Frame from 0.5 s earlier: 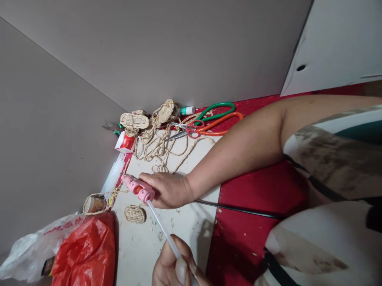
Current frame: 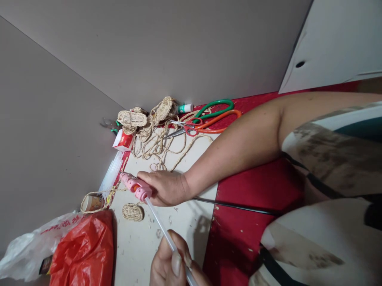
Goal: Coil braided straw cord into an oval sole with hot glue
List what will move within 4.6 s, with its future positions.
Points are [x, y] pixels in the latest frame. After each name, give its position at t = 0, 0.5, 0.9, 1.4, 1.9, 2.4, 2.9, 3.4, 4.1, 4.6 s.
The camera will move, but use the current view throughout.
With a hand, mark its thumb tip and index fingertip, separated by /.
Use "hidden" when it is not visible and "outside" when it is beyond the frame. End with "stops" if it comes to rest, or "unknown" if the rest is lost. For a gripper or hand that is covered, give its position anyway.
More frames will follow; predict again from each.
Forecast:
pink hot glue gun: [137, 187] [137, 193] [137, 194] [136, 195] [137, 192] [137, 194] [138, 188] [144, 175] [148, 189] [148, 191]
long translucent glue stick: hidden [175, 249] [176, 250] [176, 253] [175, 263] [176, 264] [198, 250] [229, 170] [214, 156] [218, 157]
right hand: [142, 200]/[142, 188] [145, 204]/[141, 189] [147, 206]/[141, 191] [146, 207]/[141, 192] [144, 205]/[141, 191] [144, 209]/[143, 193] [146, 200]/[146, 192] [138, 191]/[148, 196] [139, 215]/[145, 215] [140, 214]/[129, 205]

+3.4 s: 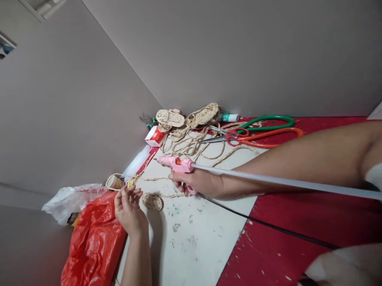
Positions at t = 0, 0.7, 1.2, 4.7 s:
pink hot glue gun: [178, 164] [180, 177] [180, 180] [174, 176]
long translucent glue stick: [281, 181] [265, 162] [269, 164] [276, 186]
left hand: [125, 190]/[125, 190] [137, 191]/[135, 189] [136, 192]/[133, 190] [187, 218]/[194, 224]
right hand: [169, 177]/[178, 185] [169, 196]/[171, 200] [171, 195]/[158, 187] [175, 193]/[175, 192]

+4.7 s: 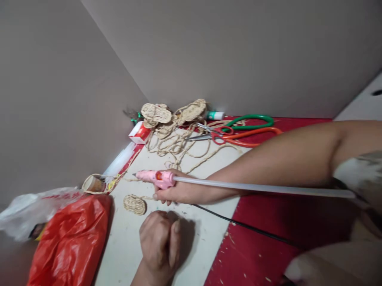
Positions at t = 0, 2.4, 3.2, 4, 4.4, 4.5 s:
long translucent glue stick: [260, 188] [273, 183] [248, 170] [233, 161] stops
coiled straw sole with trailing braided cord: [135, 204] [140, 210] [145, 211] [150, 214] [146, 210] [145, 210]
left hand: [171, 224]/[178, 233] [132, 196]/[131, 189] [138, 198]/[136, 196] [139, 198]/[141, 195] [135, 195]/[139, 192] [133, 195]/[136, 191]
right hand: [159, 197]/[159, 196] [158, 193]/[162, 195] [153, 200]/[162, 197] [146, 198]/[157, 196] [147, 197]/[153, 196] [149, 200]/[156, 199]

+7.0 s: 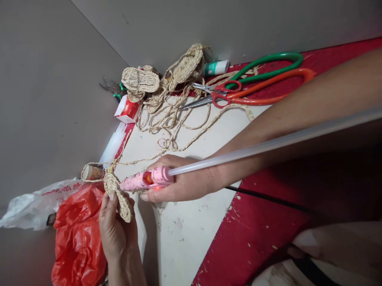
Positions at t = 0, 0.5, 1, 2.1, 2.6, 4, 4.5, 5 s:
coiled straw sole with trailing braided cord: [118, 196] [117, 196] [116, 196] [107, 210] [122, 203] [137, 201] [138, 200] [132, 196]
left hand: [114, 191]/[114, 188] [113, 192]/[112, 191] [113, 191]/[111, 183] [102, 210]/[95, 206] [120, 202]/[110, 198] [134, 198]/[129, 184] [136, 196]/[131, 186] [129, 195]/[123, 183]

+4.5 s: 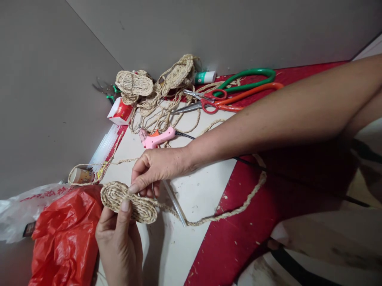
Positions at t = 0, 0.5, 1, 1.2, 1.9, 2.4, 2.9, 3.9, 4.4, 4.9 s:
pink hot glue gun: [157, 139] [157, 139] [157, 139] [157, 139] [157, 139] [148, 147] [140, 155] [120, 168] [97, 191] [115, 210]
long translucent glue stick: [173, 197] [173, 197] [173, 197] [173, 197] [173, 197] [173, 197] [159, 205] hidden hidden [163, 185]
coiled straw sole with trailing braided cord: [129, 203] [123, 199] [122, 199] [122, 199] [112, 201] [105, 201] [109, 197] [111, 201] [111, 208] [102, 213]
left hand: [127, 199]/[122, 188] [120, 197]/[113, 186] [123, 196]/[112, 182] [122, 196]/[110, 183] [114, 197]/[104, 187] [119, 190]/[114, 189] [118, 189]/[119, 188] [120, 195]/[124, 192] [112, 200]/[123, 196] [100, 204]/[111, 202]
right hand: [127, 201]/[137, 193] [127, 197]/[139, 191] [134, 195]/[136, 191] [135, 195]/[138, 192] [144, 200]/[127, 196] [146, 163]/[140, 159] [154, 149]/[142, 144] [127, 177]/[136, 177] [113, 194]/[120, 186] [132, 210]/[139, 202]

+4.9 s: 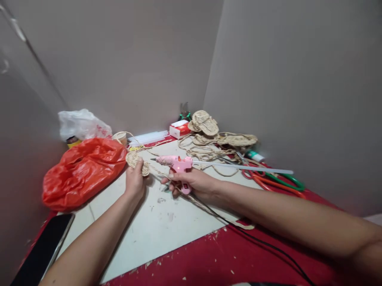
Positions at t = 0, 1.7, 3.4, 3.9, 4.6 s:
pink hot glue gun: [178, 164] [216, 120] hidden [206, 163] [206, 163]
long translucent glue stick: [242, 168] [273, 146] hidden [275, 183] [276, 184]
coiled straw sole with trailing braided cord: [137, 164] [140, 165] [154, 164] stops
left hand: [144, 158]/[144, 163] [147, 159]/[144, 166] [157, 159]/[156, 163] stops
right hand: [168, 177]/[172, 177] [204, 122]/[203, 119] unknown

